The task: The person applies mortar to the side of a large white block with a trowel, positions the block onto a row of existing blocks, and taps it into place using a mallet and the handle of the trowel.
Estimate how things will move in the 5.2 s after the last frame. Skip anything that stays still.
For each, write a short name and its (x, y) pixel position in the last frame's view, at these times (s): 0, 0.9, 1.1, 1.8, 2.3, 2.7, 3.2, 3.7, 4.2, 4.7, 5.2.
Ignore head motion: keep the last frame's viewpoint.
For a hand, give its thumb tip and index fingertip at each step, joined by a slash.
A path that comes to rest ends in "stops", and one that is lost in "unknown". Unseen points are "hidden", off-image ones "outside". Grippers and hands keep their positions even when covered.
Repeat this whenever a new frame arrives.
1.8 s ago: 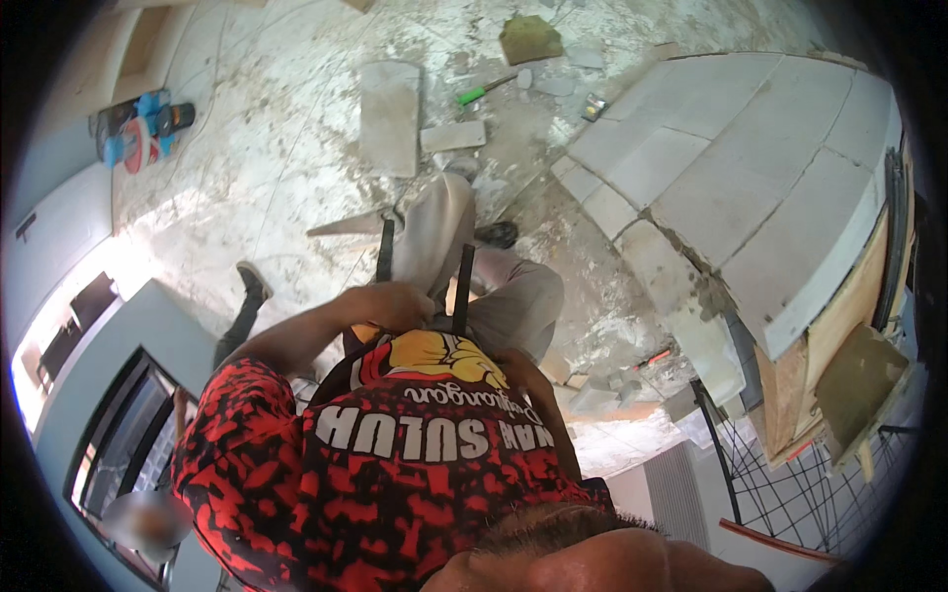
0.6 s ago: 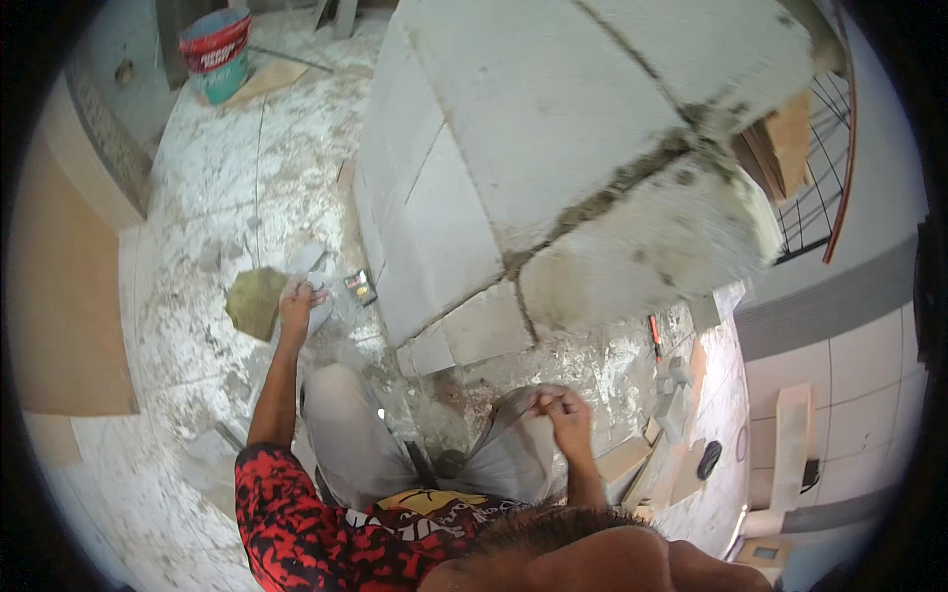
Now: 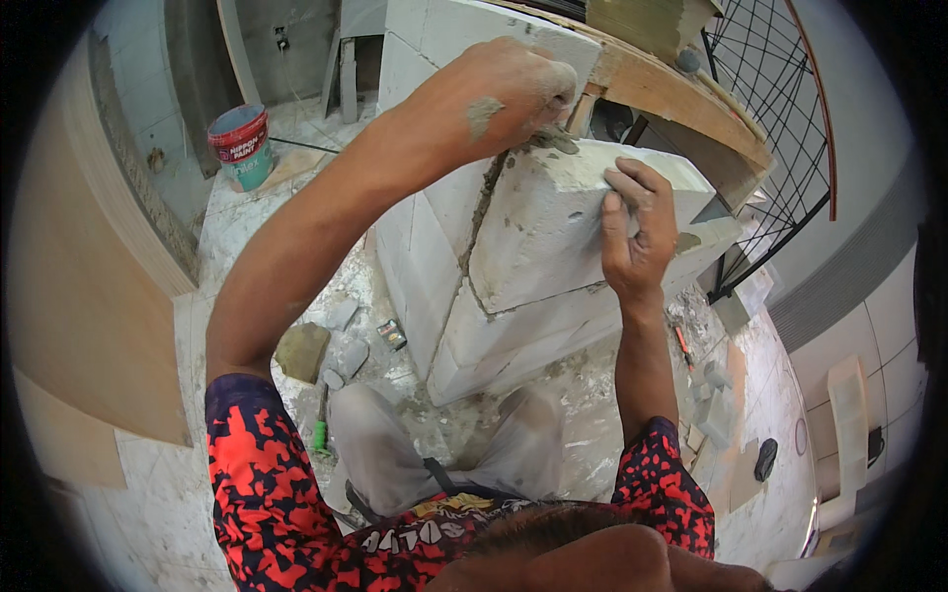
left hand: (563, 109)/(554, 96) (579, 116)/(570, 110) (568, 115)/(556, 110) (544, 129)/(541, 134) (545, 131)/(540, 135) (525, 110)/(535, 110) (508, 298)/(456, 225) (440, 274)/(382, 235) (434, 279)/(364, 257) (460, 310)/(413, 279) (547, 425)/(542, 420)
right hand: (613, 198)/(616, 178) (600, 197)/(604, 176) (599, 196)/(603, 176) (592, 195)/(598, 174) (591, 201)/(598, 180) (580, 198)/(585, 177) (621, 381)/(616, 386) (485, 538)/(486, 537) (540, 474)/(544, 479) (593, 401)/(592, 395) (576, 409)/(575, 397)

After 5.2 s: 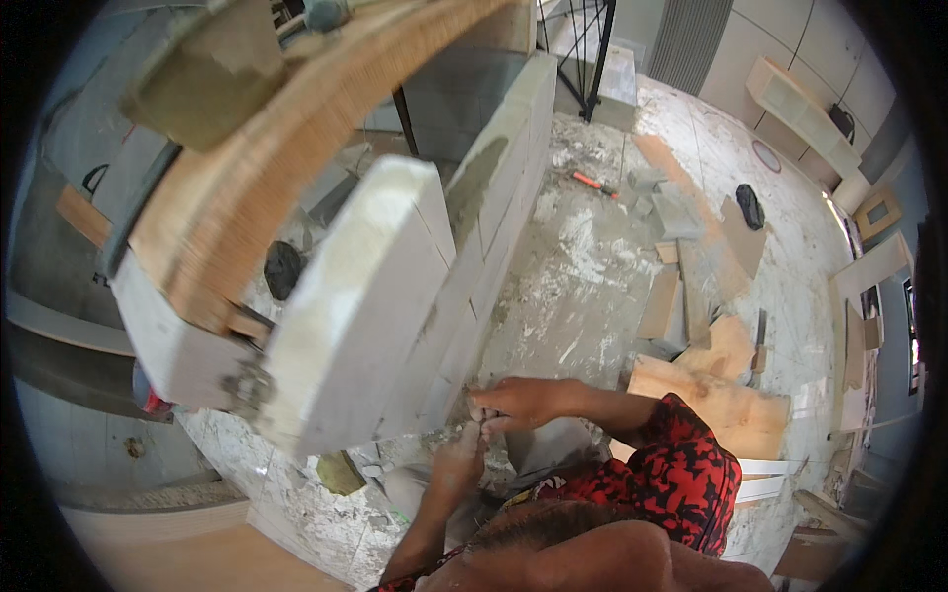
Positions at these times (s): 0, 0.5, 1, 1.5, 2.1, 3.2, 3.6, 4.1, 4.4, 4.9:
orange-handled hammer: (594, 184) (594, 184) (594, 184) (594, 184) (587, 188) (573, 146) (470, 177) (406, 286) (405, 352) (370, 399)
left hand: (486, 440)/(481, 437) (490, 423)/(485, 409) (558, 196)/(551, 199) (538, 212)/(530, 217) (620, 255)/(617, 259) (489, 224)/(485, 233) (329, 444)/(331, 455) (304, 425)/(294, 425) (310, 417)/(296, 422) (315, 421)/(302, 426)
right hand: (488, 431)/(485, 414) (632, 376)/(624, 357) (642, 257)/(639, 252) (661, 224)/(659, 231) (596, 201)/(595, 201) (620, 165)/(603, 169) (538, 165)/(538, 159) (508, 297)/(484, 293) (481, 355)/(482, 353) (444, 383)/(466, 371)

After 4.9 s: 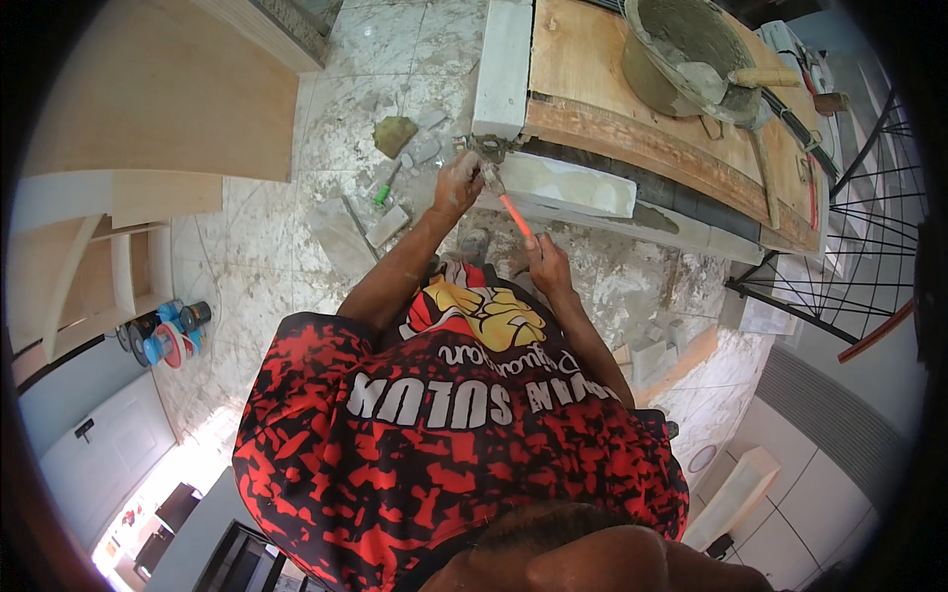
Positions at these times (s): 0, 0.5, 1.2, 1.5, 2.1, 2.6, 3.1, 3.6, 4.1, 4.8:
orange-handled hammer: (512, 212) (517, 235) (521, 233) (527, 239) (519, 247) (522, 213) (523, 223) (518, 256) (514, 217) (525, 240)
left hand: (481, 173)/(476, 168) (483, 173)/(480, 168) (480, 173)/(477, 168) (479, 173)/(477, 164) (460, 175)/(464, 168) stops
right hand: (530, 243)/(535, 248) (530, 245)/(541, 246) (536, 246)/(550, 240) (542, 245)/(558, 244) (538, 246)/(555, 239) (538, 241)/(556, 236) stops

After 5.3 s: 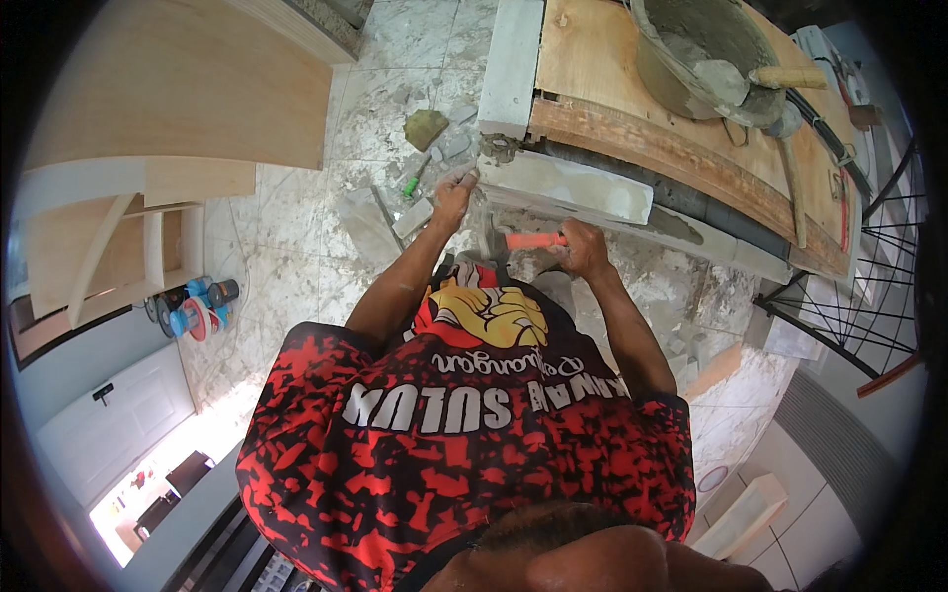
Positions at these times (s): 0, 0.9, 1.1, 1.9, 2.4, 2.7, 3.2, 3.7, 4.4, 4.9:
orange-handled hammer: (532, 240) (527, 225) (527, 233) (525, 221) (518, 201) (525, 215) (546, 223) (641, 321) (695, 343) (632, 265)
left hand: (474, 171)/(481, 165) (472, 173)/(479, 166) (471, 171)/(478, 164) (471, 172)/(476, 162) (473, 172)/(478, 163) (472, 171)/(476, 163) (476, 171)/(479, 163) (463, 194)/(469, 192) (560, 195)/(564, 213) (555, 200)/(558, 219)
right hand: (549, 234)/(566, 228) (540, 234)/(558, 232) (539, 231)/(555, 229) (537, 229)/(552, 226) (537, 224)/(549, 222) (539, 224)/(550, 224) (559, 248)/(567, 252) (629, 337)/(621, 353) (650, 316)/(646, 311) (619, 297)/(620, 304)

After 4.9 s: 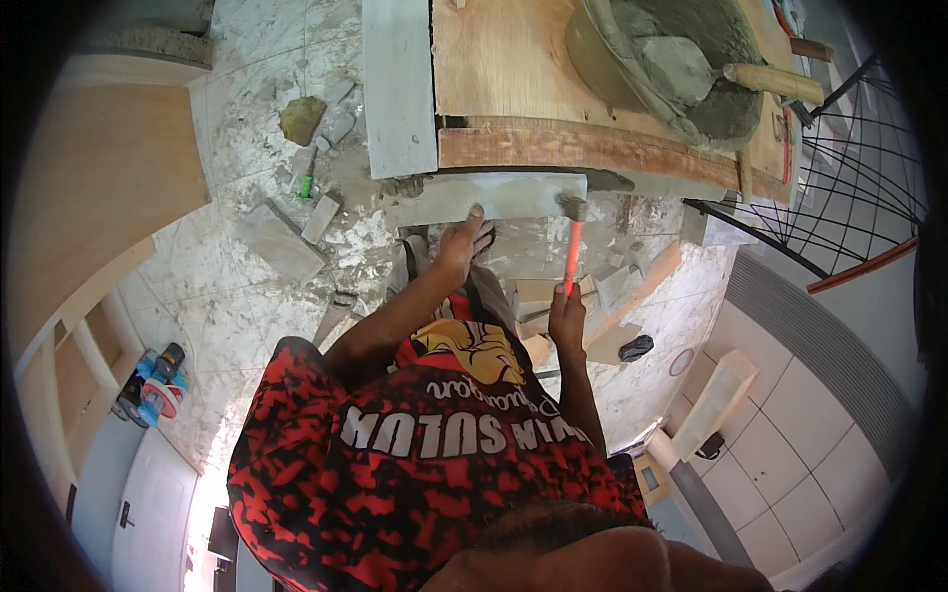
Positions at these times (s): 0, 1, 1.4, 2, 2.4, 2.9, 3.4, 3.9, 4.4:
orange-handled hammer: (572, 252) (695, 252) (761, 136) (775, 158) stops
wooden-handled trowel: (724, 73) (724, 73) (724, 73) (724, 73) (746, 60) (784, 172) (628, 237) (634, 191) (585, 178)
left hand: (477, 207)/(481, 214) (444, 196)/(451, 195) (496, 265)/(486, 257) (572, 181)/(568, 165) (566, 198)/(565, 179) (559, 198)/(561, 188) (550, 178)/(543, 154) (546, 174)/(529, 143) (554, 175)/(537, 144)
right hand: (564, 288)/(566, 289) (676, 272)/(675, 269) (756, 165)/(764, 155) (788, 172)/(804, 149) (811, 52)/(809, 38) (809, 256)/(800, 235) (644, 279)/(646, 264) (648, 219)/(650, 206) (611, 214)/(613, 197)

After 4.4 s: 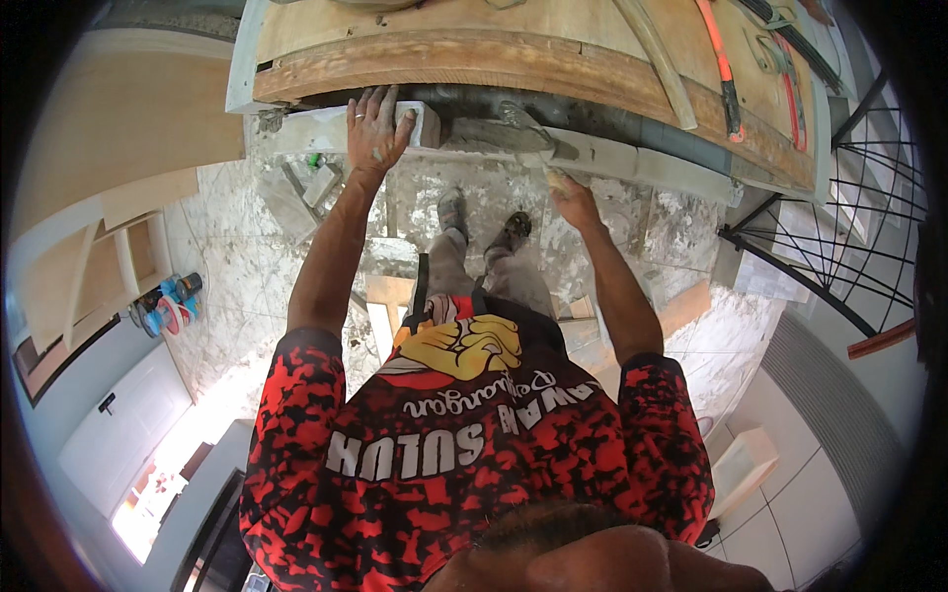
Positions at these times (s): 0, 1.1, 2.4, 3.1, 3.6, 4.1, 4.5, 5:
wooden-handled trowel: (542, 157) outside (527, 171) (487, 152) (476, 153) (598, 196) outside outside
left hand: (411, 114)/(394, 86) (421, 109)/(405, 84) (410, 115)/(402, 94) (407, 115)/(401, 91) (407, 114)/(401, 91) (415, 113)/(405, 89) (406, 109)/(399, 86) outside
right hand: (556, 192)/(566, 176) outside (522, 198)/(532, 187) (485, 182)/(498, 170) (476, 186)/(486, 173) (615, 286)/(623, 241) outside outside

